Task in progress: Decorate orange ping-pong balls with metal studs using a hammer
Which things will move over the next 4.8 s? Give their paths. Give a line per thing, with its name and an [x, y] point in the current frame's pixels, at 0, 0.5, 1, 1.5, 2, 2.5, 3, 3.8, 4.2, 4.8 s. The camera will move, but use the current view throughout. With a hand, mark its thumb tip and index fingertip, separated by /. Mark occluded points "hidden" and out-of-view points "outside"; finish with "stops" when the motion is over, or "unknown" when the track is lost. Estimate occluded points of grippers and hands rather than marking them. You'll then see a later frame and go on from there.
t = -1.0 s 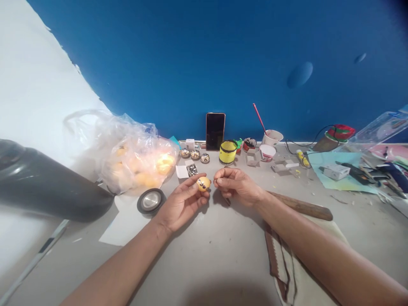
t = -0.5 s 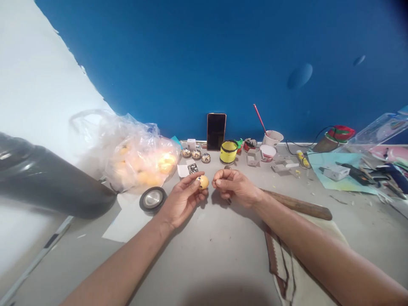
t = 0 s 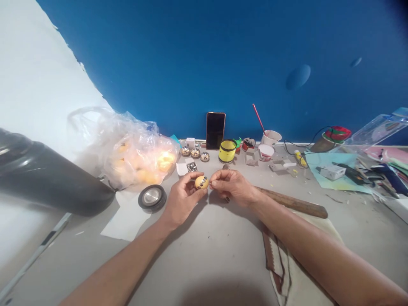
right hand: [211, 184]/[212, 184] [208, 187]/[210, 187] [208, 188]/[210, 188] [208, 189]/[210, 187] [211, 185]/[213, 185] [208, 186]/[210, 187] [205, 188]/[209, 188] [207, 187]/[215, 189] [210, 176]/[218, 185] [231, 183]/[227, 176]

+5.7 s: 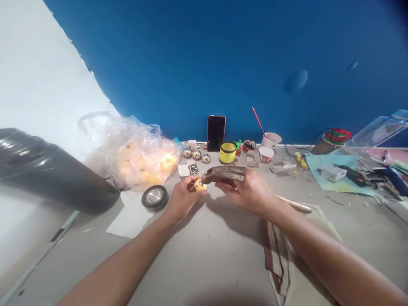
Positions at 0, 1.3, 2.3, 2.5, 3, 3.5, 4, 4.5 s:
orange studded ping-pong ball: [200, 184] [202, 187] [210, 202] [210, 200] [210, 199] [208, 197] [198, 194] [196, 192]
claw hammer with wooden handle: [250, 185] [261, 187] [260, 192] [263, 194] stops
left hand: [208, 192]/[205, 180] [209, 191]/[206, 181] [215, 204]/[215, 200] [214, 201]/[215, 196] [215, 200]/[214, 196] [211, 196]/[211, 192] [207, 184]/[203, 191] [207, 190]/[207, 195]
right hand: [216, 183]/[207, 177] [226, 177]/[226, 174] [223, 184]/[224, 179] [212, 170]/[213, 171] [192, 170]/[190, 167] [193, 163]/[194, 166] [211, 184]/[212, 188] [211, 189]/[206, 191]

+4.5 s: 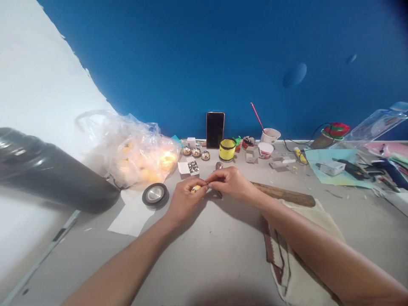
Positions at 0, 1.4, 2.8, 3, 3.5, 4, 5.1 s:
orange studded ping-pong ball: [196, 189] [203, 183] [201, 183] [200, 183] [202, 183] [204, 183] [204, 180]
left hand: [207, 187]/[207, 192] [210, 188]/[204, 178] [207, 188]/[201, 180] [206, 187]/[201, 180] [211, 189]/[201, 178] [213, 189]/[207, 178] [207, 183]/[206, 173]
right hand: [211, 185]/[206, 187] [209, 183]/[211, 183] [205, 184]/[209, 185] [205, 184]/[209, 185] [211, 178]/[215, 182] [208, 179]/[215, 186] [224, 179]/[228, 175]

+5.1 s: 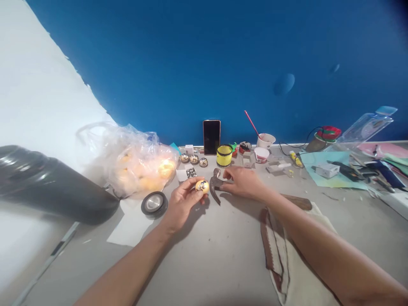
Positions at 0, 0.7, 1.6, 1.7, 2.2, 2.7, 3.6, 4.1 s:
orange studded ping-pong ball: [202, 187] [196, 186] [196, 189] [197, 189] [193, 186] [198, 191] stops
claw hammer with wooden handle: [258, 193] [247, 178] [246, 186] [243, 185] [254, 185] [251, 187] stops
left hand: [205, 190]/[204, 180] [203, 192]/[198, 179] [206, 195]/[199, 185] [206, 196]/[198, 185] [201, 189]/[194, 181] [206, 194]/[199, 186] [208, 196]/[201, 188] [208, 195]/[201, 189]
right hand: [222, 185]/[226, 180] [221, 173]/[229, 179] [213, 185]/[217, 182] [214, 187]/[214, 181] [224, 183]/[224, 182] [220, 190]/[220, 185] [192, 173]/[191, 174] [192, 172]/[188, 172]

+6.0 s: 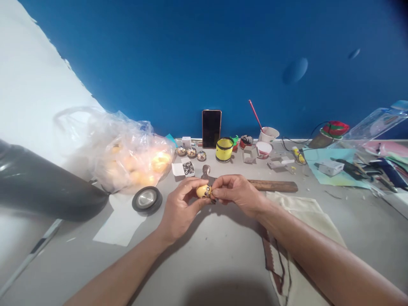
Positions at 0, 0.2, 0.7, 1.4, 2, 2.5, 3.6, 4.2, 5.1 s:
orange studded ping-pong ball: [204, 192] [204, 193] [201, 191] [203, 189] [195, 184] [194, 183] [199, 189] [199, 188] [202, 197]
claw hammer with wooden handle: [251, 184] [251, 184] [251, 184] [251, 184] [249, 184] [254, 175] [250, 186] [253, 179] [255, 180]
left hand: [211, 197]/[208, 186] [211, 197]/[208, 186] [209, 197]/[206, 187] [209, 193]/[206, 183] [204, 190]/[198, 176] [203, 190]/[197, 178] [207, 195]/[203, 186] [206, 197]/[203, 185] [204, 193]/[206, 191]
right hand: [211, 194]/[213, 194] [211, 195]/[214, 194] [208, 195]/[211, 194] [214, 188]/[220, 191] [223, 187]/[224, 181] [226, 173]/[236, 173] [219, 184]/[229, 186] [227, 177]/[233, 171] [230, 182]/[229, 179]

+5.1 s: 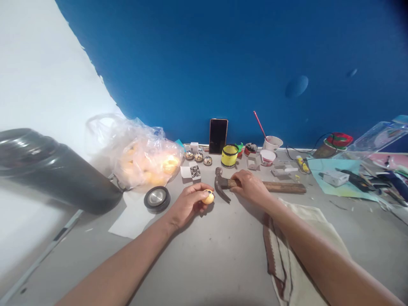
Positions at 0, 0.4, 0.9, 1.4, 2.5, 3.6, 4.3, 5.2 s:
orange studded ping-pong ball: [208, 197] [210, 199] [209, 199] [210, 198] [202, 196] [203, 194] [205, 188] [206, 192]
left hand: [211, 193]/[212, 192] [214, 194]/[214, 195] [213, 195]/[213, 194] [213, 194]/[213, 194] [211, 186]/[206, 194] [205, 189]/[210, 188] [214, 194]/[209, 180] [213, 195]/[210, 187]
right hand: [235, 187]/[233, 184] [208, 171]/[207, 173] [198, 172]/[194, 171] [197, 171]/[195, 168] [213, 186]/[216, 193] [214, 187]/[217, 190] [217, 184]/[218, 188] [212, 193]/[214, 192]

